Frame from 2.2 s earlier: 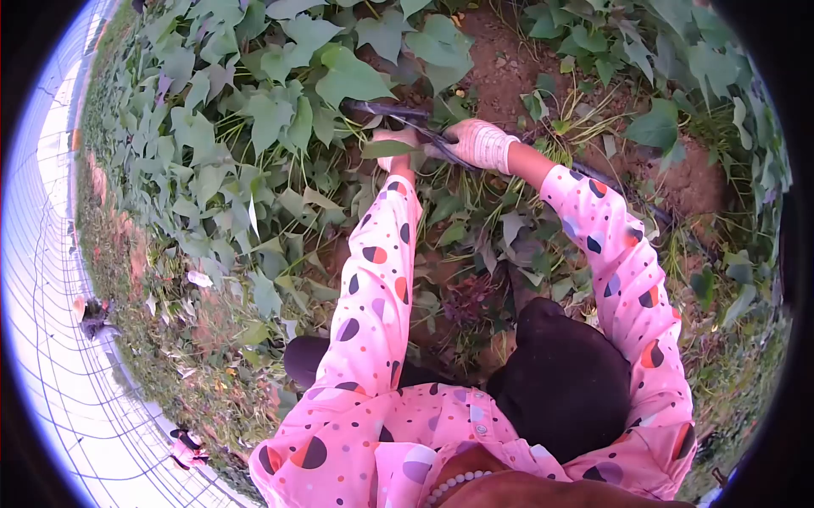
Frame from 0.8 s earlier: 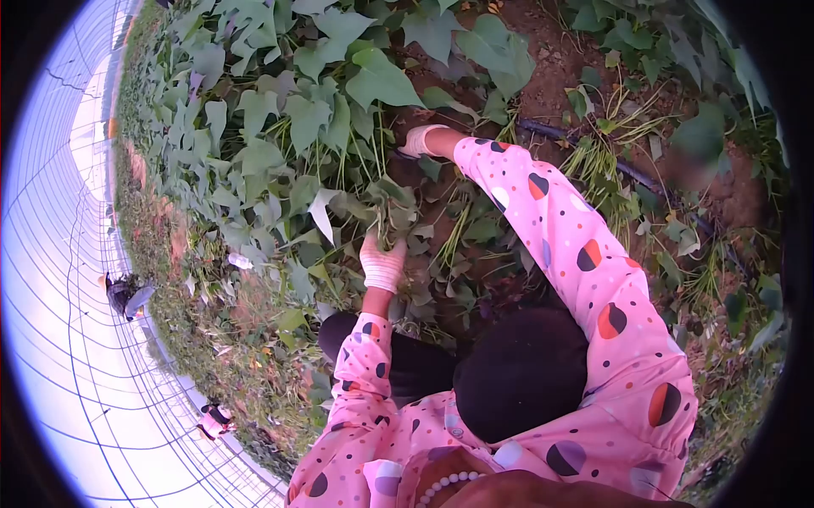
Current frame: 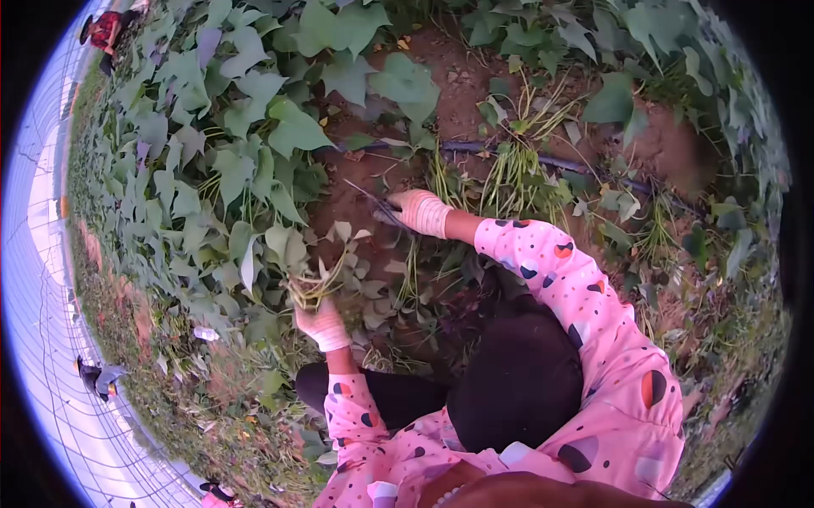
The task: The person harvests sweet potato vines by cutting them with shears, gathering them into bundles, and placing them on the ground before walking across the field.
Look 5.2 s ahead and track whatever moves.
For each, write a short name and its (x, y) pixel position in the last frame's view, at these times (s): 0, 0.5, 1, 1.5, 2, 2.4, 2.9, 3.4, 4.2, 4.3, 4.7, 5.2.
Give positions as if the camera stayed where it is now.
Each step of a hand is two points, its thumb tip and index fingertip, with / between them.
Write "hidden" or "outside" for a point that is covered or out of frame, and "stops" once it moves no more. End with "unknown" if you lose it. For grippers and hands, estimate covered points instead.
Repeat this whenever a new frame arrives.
dark metal shears: (382, 207) (504, 196) (571, 190) (489, 95) (485, 79) (458, 45) (456, 109) (508, 79) (549, 62) (542, 63) (541, 73) (524, 58)
bundle of sweet potato vines: (315, 274) (259, 390) (393, 239) (401, 232) (402, 233) (399, 235) (397, 248) (435, 235) (450, 228) stops
left hand: (324, 285)/(300, 277) (248, 415)/(234, 416) (403, 251)/(394, 240) (414, 247)/(399, 240) (413, 247)/(396, 238) (412, 248)/(398, 240) (412, 249)/(402, 232) (441, 260)/(433, 246) (458, 250)/(449, 235) stops
right hand: (377, 216)/(394, 213) (495, 199)/(493, 208) (568, 186)/(555, 200) (483, 81)/(472, 122) (479, 63)/(477, 79) (468, 49)/(474, 50) (460, 122)/(469, 124) (511, 76)/(517, 79) (555, 52)/(528, 67) (548, 52)/(528, 66) (541, 62)/(524, 83) (530, 45)/(508, 57)

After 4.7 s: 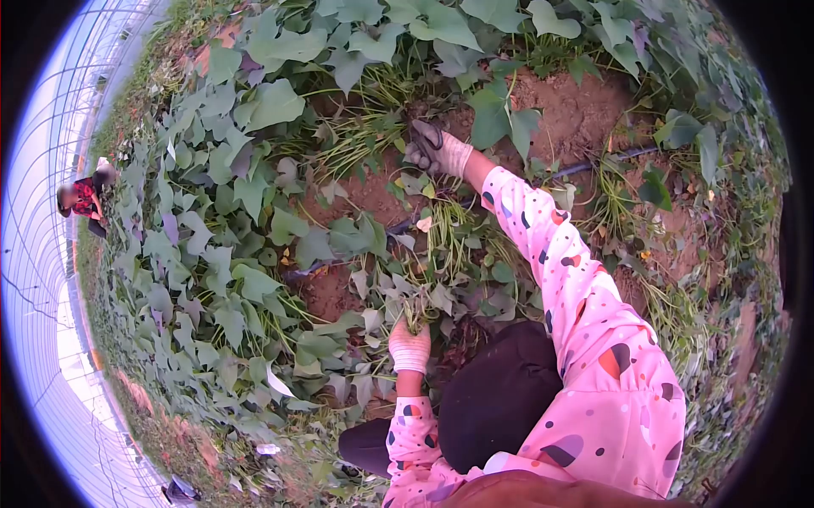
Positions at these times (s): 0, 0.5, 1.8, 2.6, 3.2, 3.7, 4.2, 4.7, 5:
dark metal shears: (421, 133) (403, 127) (396, 196) (431, 91) (427, 277) (409, 114) (430, 107) (422, 85) (416, 72)
bundle of sweet potato vines: (412, 304) (419, 304) (375, 301) (366, 369) (401, 344) (372, 366) (366, 338) (378, 327) (379, 318)
left hand: (426, 321)/(418, 309) (430, 321)/(422, 312) (387, 307)/(374, 300) (343, 384)/(321, 375) (399, 350)/(382, 319) (328, 377)/(331, 358) (354, 334)/(339, 326) (378, 326)/(363, 317) (381, 317)/(363, 308)
right hand: (415, 124)/(412, 152) (402, 111)/(389, 135) (396, 221)/(409, 216) (458, 90)/(456, 90) (433, 299)/(439, 282) (409, 110)/(415, 125) (430, 106)/(445, 103) (442, 108)/(451, 102) (416, 78)/(425, 78)

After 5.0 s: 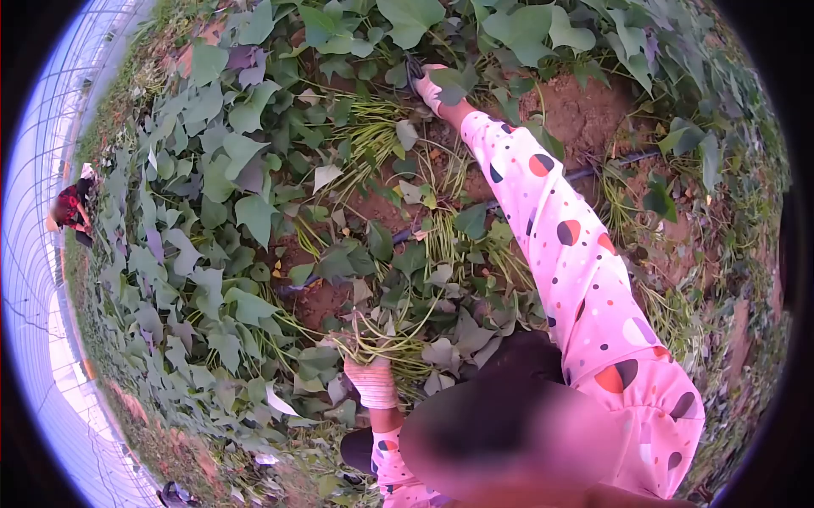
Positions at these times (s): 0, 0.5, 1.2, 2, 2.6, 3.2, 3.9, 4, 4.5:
dark metal shears: (415, 72) (429, 98) outside outside (686, 506) (697, 330) (688, 331) (701, 331) (697, 261)
bundle of sweet potato vines: (384, 338) (385, 343) (428, 421) outside (644, 495) (686, 318) (660, 307) stops
left hand: (387, 339)/(367, 329) (387, 345)/(368, 338) outside/(417, 501) outside unknown
right hand: (415, 79)/(424, 79) (419, 102)/(425, 100) outside outside (663, 503)/(693, 477) (699, 340)/(704, 328) (687, 342)/(695, 325) (698, 342)/(706, 326) (698, 274)/(701, 265)

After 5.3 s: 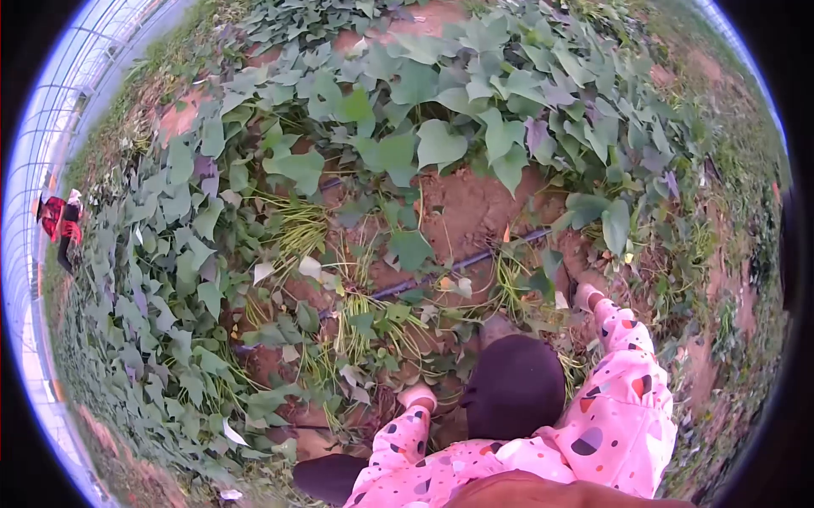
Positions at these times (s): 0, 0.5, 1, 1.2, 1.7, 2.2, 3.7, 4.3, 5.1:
dark metal shears: (571, 286) hidden hidden hidden hidden hidden hidden (416, 189) (421, 168)
left hand: (425, 394)/(422, 391) (427, 405)/(421, 403) (341, 325)/(319, 298) (287, 316)/(271, 321) (347, 310)/(334, 315) (438, 314)/(429, 305) (330, 196)/(323, 185) (326, 212)/(327, 195) (324, 208)/(325, 191)
right hand: (572, 300)/(575, 298) (568, 307)/(570, 306) (566, 310)/(570, 310) (561, 299)/(564, 298) (553, 279)/(557, 276) (557, 286)/(562, 281) (556, 291)/(565, 291) (403, 196)/(418, 197) (430, 166)/(436, 162)

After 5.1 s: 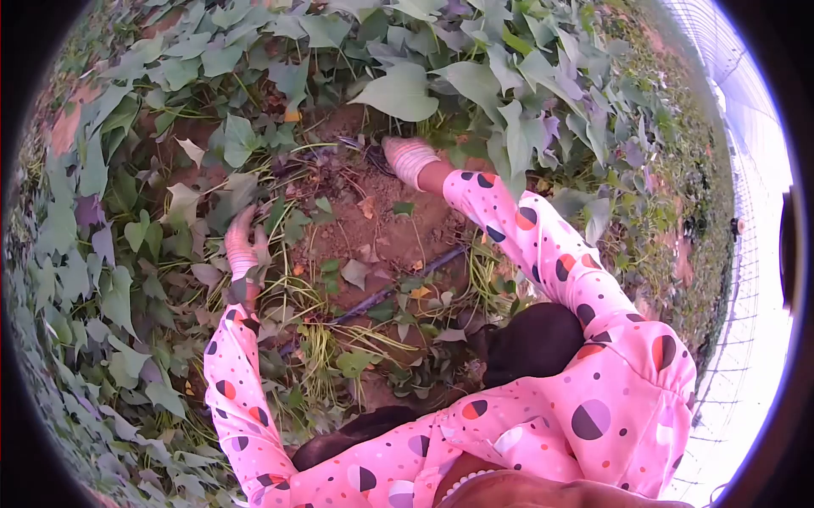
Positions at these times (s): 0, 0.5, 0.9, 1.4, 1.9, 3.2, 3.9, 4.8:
dark metal shears: (375, 155) (405, 280) (510, 205) (557, 187) (548, 174) (545, 170) (547, 168) (569, 166)
bunch of long-stemmed sweet potato vines: hidden (338, 233) (285, 304) (391, 314) (392, 299) (390, 298) (390, 296) (394, 305)
left hand: (258, 229)/(256, 208) (371, 303)/(373, 280) (291, 370)/(263, 345) (397, 344)/(383, 322) (395, 332)/(385, 313) (393, 333)/(385, 316) (394, 333)/(386, 316) (400, 334)/(392, 315)
right hand: (387, 152)/(393, 145) (408, 306)/(409, 292) (513, 206)/(509, 209) (558, 173)/(545, 188) (548, 164)/(538, 173) (563, 168)/(536, 166) (564, 168)/(537, 168) (568, 158)/(565, 167)

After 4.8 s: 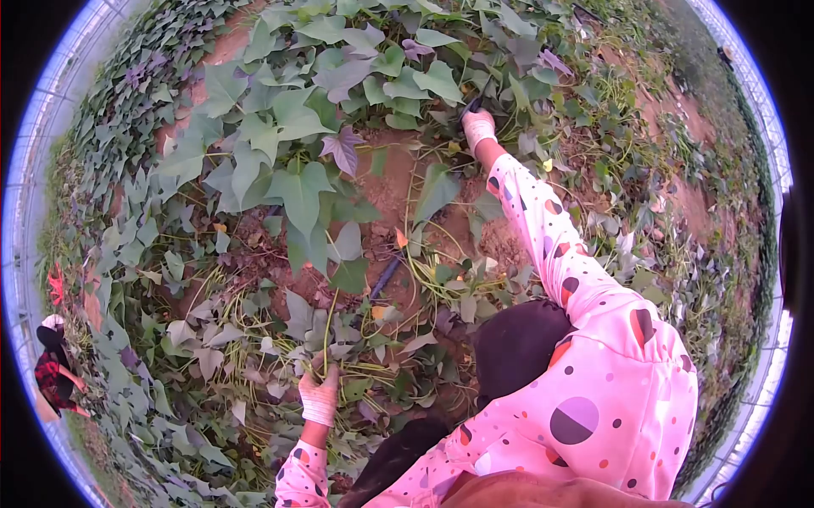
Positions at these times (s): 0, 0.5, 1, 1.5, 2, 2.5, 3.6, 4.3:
dark metal shears: (469, 110) (480, 142) (466, 161) (448, 164) (434, 146) (425, 152) (440, 210) (480, 162)
bunch of long-stemmed sweet potato vines: (323, 343) (390, 167) (392, 176) (295, 284) (282, 318) (328, 285) (283, 310) (288, 395)
left hand: (335, 366)/(328, 352) (412, 174)/(398, 169) (415, 178)/(399, 188) (271, 306)/(267, 305) (291, 342)/(274, 334) (353, 297)/(345, 292) (267, 339)/(246, 328) (274, 432)/(265, 430)
right hand: (458, 104)/(469, 113) (474, 129)/(469, 137) (464, 162)/(451, 159) (450, 148)/(437, 179) (439, 126)/(422, 145) (417, 138)/(418, 155) (443, 210)/(448, 220) (481, 149)/(470, 166)

